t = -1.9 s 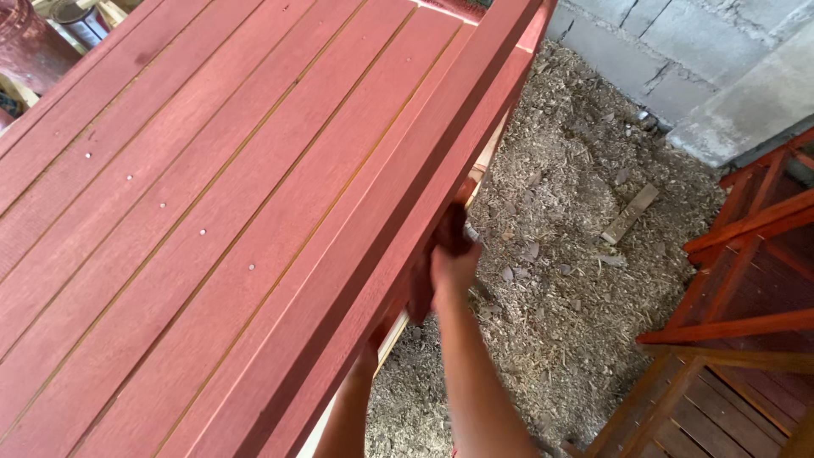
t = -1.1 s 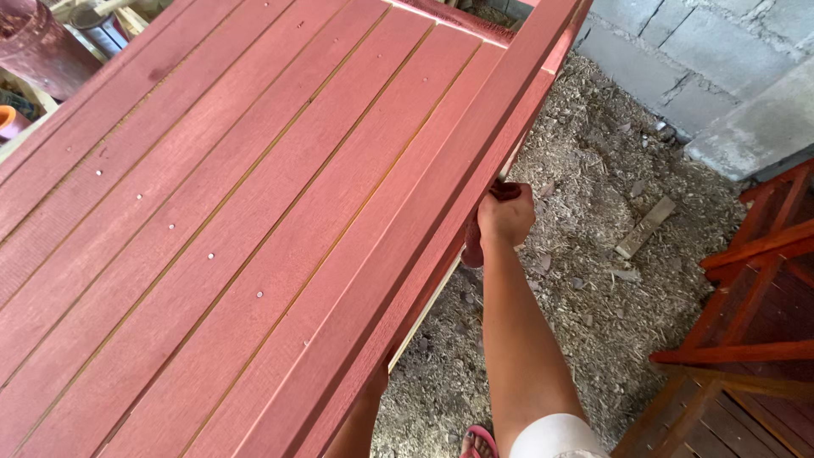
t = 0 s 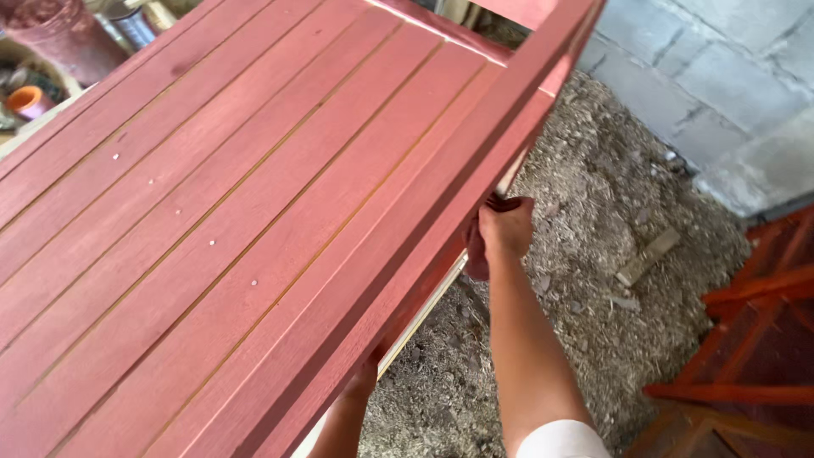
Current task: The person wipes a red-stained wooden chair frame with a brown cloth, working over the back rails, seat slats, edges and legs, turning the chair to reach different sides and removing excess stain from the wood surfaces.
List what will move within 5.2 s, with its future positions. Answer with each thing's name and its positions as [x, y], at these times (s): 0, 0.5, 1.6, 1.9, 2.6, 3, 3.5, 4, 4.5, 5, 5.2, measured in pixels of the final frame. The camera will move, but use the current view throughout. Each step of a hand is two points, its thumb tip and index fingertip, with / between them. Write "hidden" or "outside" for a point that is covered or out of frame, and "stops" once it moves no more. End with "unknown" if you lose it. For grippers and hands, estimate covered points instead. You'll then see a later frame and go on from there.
brown cloth: [485, 232] [496, 237] [304, 422] [439, 270] [358, 356] [305, 420] [320, 436] [306, 449] [414, 276] [319, 400] [315, 409]
left hand: [376, 337]/[368, 331] [369, 325]/[360, 320] outside outside outside outside outside outside outside outside outside
right hand: [479, 208]/[505, 209] [517, 212]/[501, 213] [322, 419]/[292, 397] [431, 284]/[414, 253] [390, 362]/[348, 353] [308, 440]/[286, 420] outside/[308, 450] [328, 446]/[292, 414] [455, 283]/[415, 247] [348, 413]/[295, 387] [334, 428]/[289, 401]

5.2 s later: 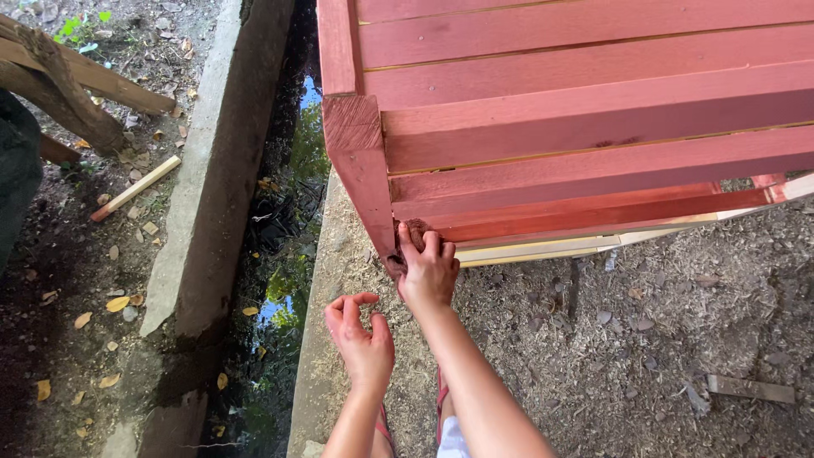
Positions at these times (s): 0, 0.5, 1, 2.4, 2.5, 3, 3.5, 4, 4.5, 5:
brown cloth: [408, 246] [405, 262] [401, 233] [524, 234] [578, 229] [620, 247] [720, 213] [714, 207] [691, 221] [727, 228]
left hand: [373, 316]/[371, 300] [374, 311]/[372, 294] [374, 317]/[373, 303] [426, 283]/[428, 268] [448, 276]/[453, 260] [511, 270]/[520, 257] [541, 267]/[551, 255] [565, 280]/[576, 269] [564, 282]/[576, 270] [560, 274]/[573, 260]
right hand: [407, 270]/[399, 224] [415, 292]/[399, 265] [401, 257]/[400, 210] [545, 256]/[532, 220] [589, 261]/[589, 210] [615, 256]/[638, 208] [736, 230]/[741, 201] [710, 234]/[728, 193] [702, 251]/[722, 198] [713, 246]/[752, 194]

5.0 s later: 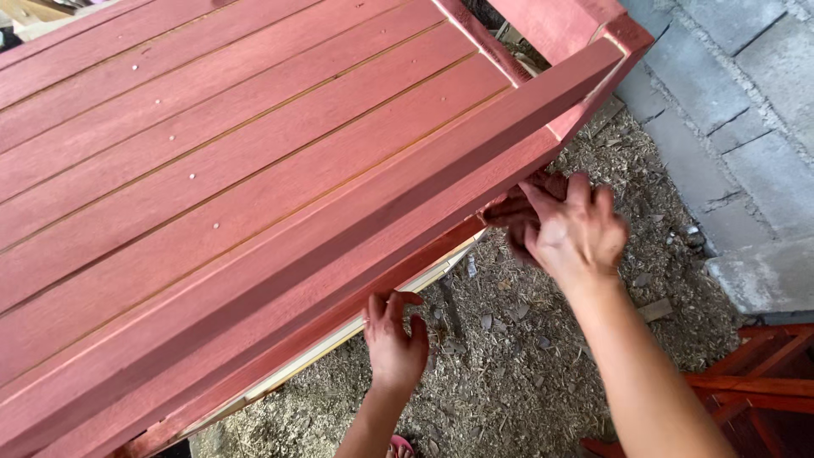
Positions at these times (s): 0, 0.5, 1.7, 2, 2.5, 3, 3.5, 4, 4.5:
brown cloth: [524, 214] [472, 258] [482, 237] [475, 254] [469, 268] [412, 287] [494, 235] [438, 267] [351, 321]
left hand: [411, 321]/[416, 302] [394, 291]/[381, 258] [417, 323]/[410, 294] [409, 341]/[403, 309] [380, 350]/[373, 323] [366, 349]/[358, 324] [375, 355]/[368, 329] [387, 355]/[378, 330] [281, 416]/[265, 397]
right hand: [524, 231]/[524, 180] [468, 257]/[477, 210] [476, 256]/[488, 217] [464, 275]/[490, 242] [477, 267]/[487, 247] [424, 273]/[437, 262] [512, 219]/[522, 218] [449, 253]/[452, 246] [362, 310]/[370, 306]

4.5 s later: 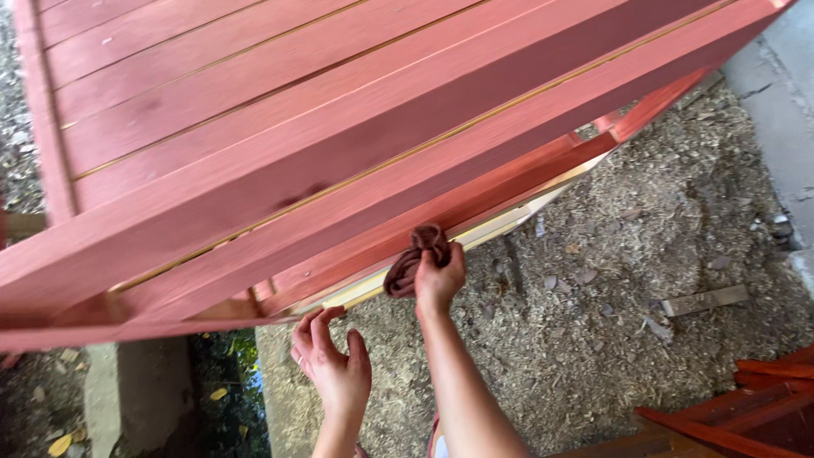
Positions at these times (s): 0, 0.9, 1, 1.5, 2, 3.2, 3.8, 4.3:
brown cloth: [415, 262] [457, 239] [484, 227] [346, 293] [318, 341] [328, 318] [314, 324] [304, 322]
left hand: [352, 332]/[339, 312] [308, 363]/[290, 343] [295, 368]/[277, 348] [286, 378]/[265, 361] [269, 367]/[250, 349] [288, 367]/[268, 348] [300, 362]/[282, 343] [311, 356]/[295, 336]
right hand: [426, 252]/[435, 249] [480, 218]/[492, 217] [508, 203]/[518, 201] [362, 281]/[382, 265] [321, 313]/[331, 307] [321, 300]/[332, 294] [328, 290]/[332, 289] [305, 291]/[307, 291]

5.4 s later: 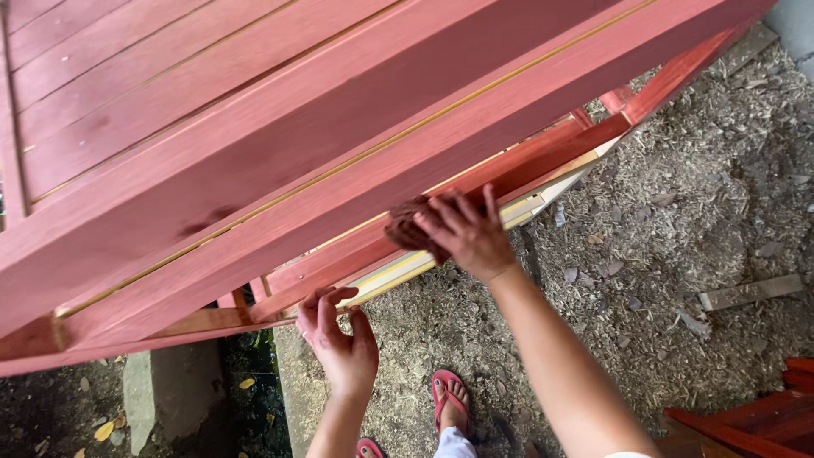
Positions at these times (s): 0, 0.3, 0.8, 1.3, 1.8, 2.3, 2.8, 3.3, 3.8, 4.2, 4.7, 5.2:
brown cloth: [424, 225] [491, 185] [559, 155] [529, 293] [382, 304] [284, 327] [295, 343] [297, 337] [338, 334] [335, 327] [358, 317] [340, 321]
left hand: [353, 313]/[353, 296] [396, 306]/[399, 289] [423, 299]/[428, 282] [424, 312]/[428, 297] [345, 299]/[384, 286] [260, 355]/[271, 337] [268, 358]/[283, 338] [273, 341]/[293, 331] [322, 354]/[339, 344] [304, 354]/[348, 346] [352, 327]/[347, 316] [330, 345]/[348, 339]
right hand: [439, 232]/[418, 214] [515, 199]/[500, 173] [556, 175]/[584, 134] [527, 285]/[546, 278] [405, 273]/[386, 256] [257, 322]/[259, 308] [268, 324]/[264, 310] [265, 317]/[257, 293] [312, 321]/[322, 310] [328, 365]/[333, 344] [381, 322]/[372, 323] [333, 334]/[330, 302]

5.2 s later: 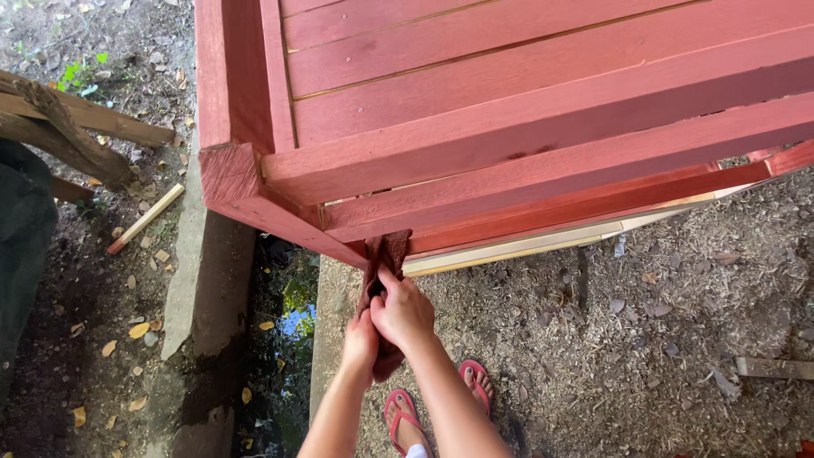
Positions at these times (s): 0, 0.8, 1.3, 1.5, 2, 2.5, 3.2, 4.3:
brown cloth: [384, 290] [381, 268] [498, 241] [553, 226] [610, 231] [428, 266] [417, 315] [399, 321]
left hand: [368, 310]/[383, 309] [379, 309]/[377, 278] [492, 271]/[490, 239] [546, 251]/[545, 220] [582, 260]/[593, 224] [408, 309]/[402, 269] [416, 351]/[421, 316] [391, 319]/[384, 304]
right hand: [378, 300]/[381, 269] [382, 280]/[379, 254] [500, 256]/[500, 218] [549, 245]/[557, 206] [587, 241]/[610, 209] [409, 287]/[413, 248] [423, 309]/[424, 295] [396, 281]/[404, 264]

